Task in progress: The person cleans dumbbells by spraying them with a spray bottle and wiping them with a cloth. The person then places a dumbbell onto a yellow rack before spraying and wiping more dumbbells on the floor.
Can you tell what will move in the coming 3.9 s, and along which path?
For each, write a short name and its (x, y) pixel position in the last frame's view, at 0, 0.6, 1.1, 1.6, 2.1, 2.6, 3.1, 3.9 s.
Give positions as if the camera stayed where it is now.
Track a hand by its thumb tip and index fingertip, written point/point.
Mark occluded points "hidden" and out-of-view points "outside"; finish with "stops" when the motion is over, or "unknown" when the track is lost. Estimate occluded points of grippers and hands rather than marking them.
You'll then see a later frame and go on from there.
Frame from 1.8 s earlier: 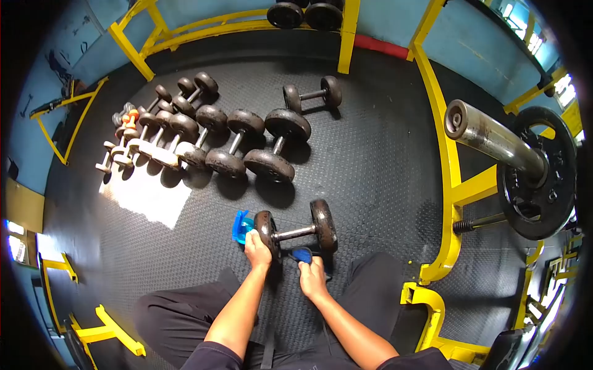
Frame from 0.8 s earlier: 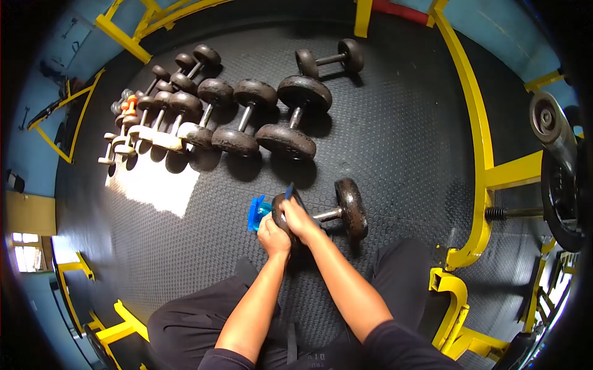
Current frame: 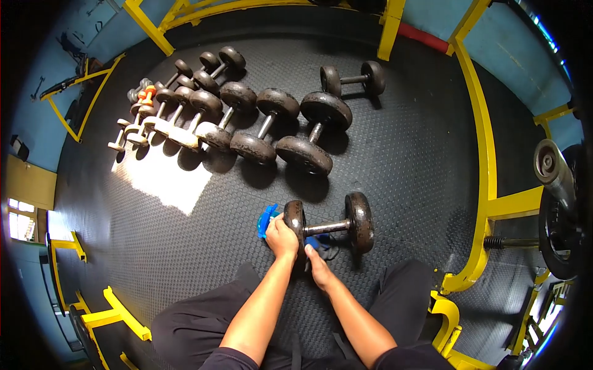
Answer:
black dumbbell with steel handle: (327, 228) (331, 225) (321, 230) (315, 230) (318, 232) (318, 231) (320, 233) (328, 228)
blue and grey cloth: (316, 246) (316, 240) (359, 219) (353, 217) (352, 203) (360, 221) (355, 230) (317, 223)
right hand: (305, 246)/(301, 240) (293, 194)/(296, 204) (377, 217)/(370, 202) (337, 226)/(346, 217) (352, 244)/(354, 231) (343, 256)/(343, 245) (337, 259)/(335, 249) (312, 233)/(311, 221)

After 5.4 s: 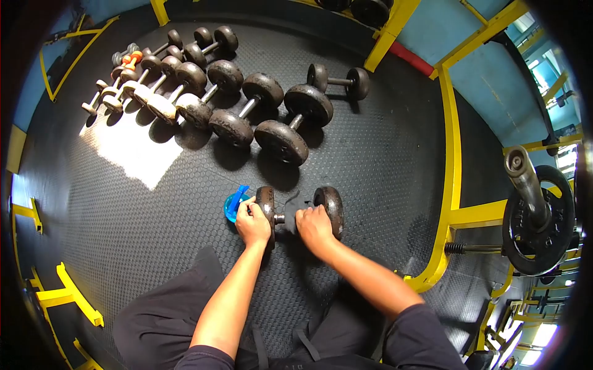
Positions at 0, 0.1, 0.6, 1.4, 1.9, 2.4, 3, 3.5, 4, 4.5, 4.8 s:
black dumbbell with steel handle: (296, 216) (298, 216) (312, 226) (298, 216) (301, 221) (319, 198) outside outside outside outside outside
blue and grey cloth: (295, 219) (297, 225) (271, 273) (221, 214) (238, 224) (190, 144) hidden hidden outside outside outside
left hand: (251, 202)/(254, 199) (252, 202)/(255, 199) (271, 262)/(258, 253) (215, 215)/(208, 204) (230, 221)/(223, 222) (172, 134)/(167, 148) unknown
right hand: (304, 222)/(306, 216) (304, 235)/(305, 234) (281, 308)/(271, 280) (285, 223)/(284, 219) (288, 230)/(292, 230) (302, 211)/(305, 213) unknown

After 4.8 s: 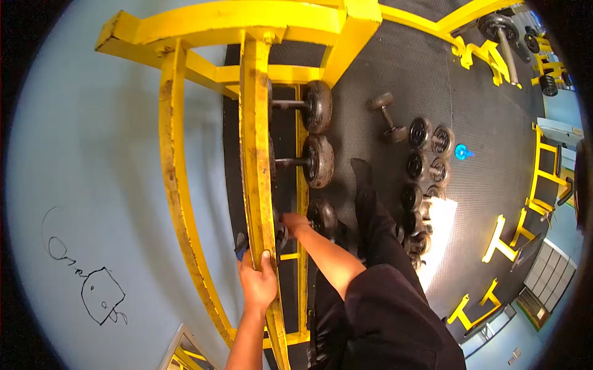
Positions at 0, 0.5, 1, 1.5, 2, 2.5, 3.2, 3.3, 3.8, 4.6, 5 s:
blue and grey cloth: (243, 247) (244, 250) (237, 247) (248, 259) (517, 112) (560, 95) (566, 137) (566, 148) (559, 212) (523, 219) (489, 190)
left hand: (265, 254)/(263, 251) (268, 251)/(262, 247) (267, 253)/(263, 247) (283, 281)/(258, 267) (495, 127)/(489, 115) (547, 89)/(548, 84) (559, 133)/(557, 127) (560, 144)/(558, 138) (557, 204)/(556, 206) (524, 214)/(518, 217) (490, 190)/(486, 192)
right hand: (284, 233)/(287, 227) (283, 218)/(284, 216) (292, 219)/(291, 209) (454, 225)/(451, 222) (479, 227)/(475, 229) (461, 227)/(456, 222) (501, 173)/(499, 175) (502, 173)/(500, 175) (522, 206)/(518, 203) (527, 145)/(525, 144) (492, 141)/(488, 137)

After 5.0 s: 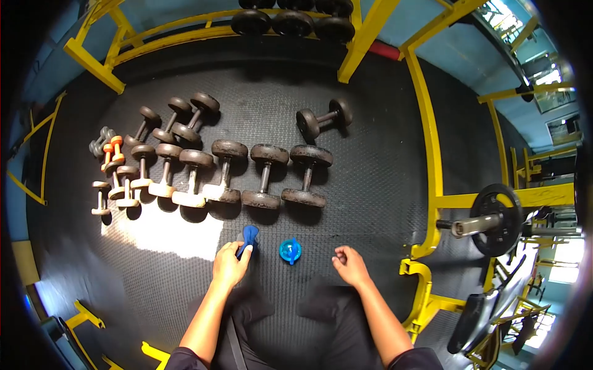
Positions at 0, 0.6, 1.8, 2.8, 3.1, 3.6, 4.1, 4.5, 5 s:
blue and grey cloth: (248, 240) (283, 219) (312, 242) stops
blue spray bottle: (290, 251) (290, 251) (290, 251) (290, 251) (290, 251) (290, 251) (290, 251) (309, 280) (306, 273)
large black plate dumbbell: (308, 176) (308, 177) (306, 210) (306, 216) (314, 203) (324, 189) stops
left hand: (247, 249)/(243, 247) (281, 211)/(280, 190) (285, 239)/(287, 224) (287, 235)/(293, 218) (303, 197)/(301, 182) (311, 182)/(308, 169) (313, 232)/(313, 227) (307, 275)/(315, 271) (311, 273)/(317, 267)
right hand: (334, 261)/(337, 253) (312, 211)/(315, 193) (309, 240)/(307, 229) (309, 240)/(309, 224) (326, 190)/(327, 184) (344, 169)/(343, 174) (344, 183)/(348, 180) (343, 182)/(347, 179) (336, 176)/(338, 174)

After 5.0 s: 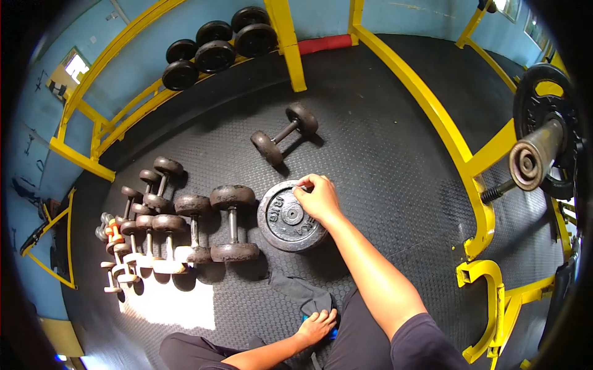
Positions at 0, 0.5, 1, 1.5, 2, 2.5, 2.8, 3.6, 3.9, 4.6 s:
blue and grey cloth: (302, 293) (302, 293) (302, 293) (306, 274) (310, 248) (355, 198) (354, 200) (308, 229) (295, 222) (307, 224)
blue spray bottle: (324, 328) (313, 333) (289, 309) (268, 273) (243, 275) (271, 296) (272, 301) (244, 264) (244, 258) (240, 253)
large black plate dumbbell: (292, 216) (292, 216) (293, 216) (294, 216) (294, 216) (294, 216) (294, 216) (294, 216) (295, 213) (305, 212)
left hand: (325, 329)/(333, 319) (305, 336)/(311, 328) (285, 322)/(288, 307) (260, 270)/(268, 247) (242, 267)/(254, 243) (277, 272)/(278, 263) (284, 279)/(280, 270) (253, 248)/(243, 213) (250, 240)/(241, 209) (244, 233)/(235, 204)
right hand: (295, 192)/(300, 188) (295, 190)/(299, 189) (305, 193)/(309, 191) (293, 263)/(278, 246) (298, 229)/(300, 230) (362, 165)/(358, 174) (357, 165)/(354, 174) (302, 255)/(304, 231) (279, 251)/(269, 228) (300, 216)/(314, 193)

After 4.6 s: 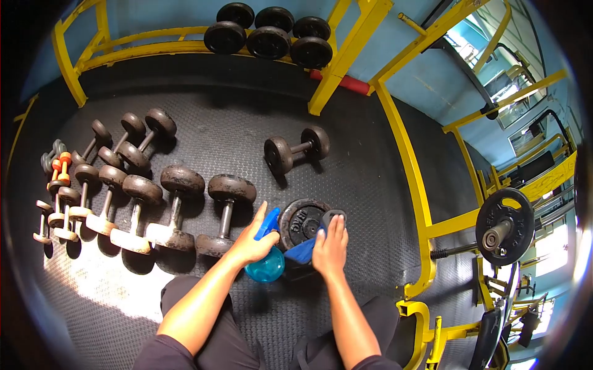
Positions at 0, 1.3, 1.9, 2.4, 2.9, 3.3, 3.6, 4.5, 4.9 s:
blue and grey cloth: (315, 240) (303, 229) (294, 237) (327, 200) (344, 266) (305, 245) (304, 240) (324, 227) (320, 243)
blue spray bottle: (265, 256) (239, 241) (241, 232) (237, 240) (258, 286) (241, 287) stops
large black plate dumbbell: (307, 228) (303, 232) (310, 232) (301, 231) (301, 231) (300, 231) (299, 230) (307, 233) (300, 255)
left hand: (276, 237)/(262, 204) (241, 218)/(217, 185) (243, 212)/(222, 179) (243, 226)/(236, 200) (259, 284)/(268, 265) (228, 293)/(242, 272) (249, 269)/(252, 254) (297, 257)/(289, 254) (296, 271)/(265, 276)
right hand: (320, 233)/(335, 218) (309, 190)/(311, 198) (309, 251)/(298, 239) (330, 215)/(329, 206) (352, 267)/(355, 260) (314, 262)/(310, 240) (305, 252)/(304, 235) (323, 251)/(330, 221) (325, 247)/(332, 227)

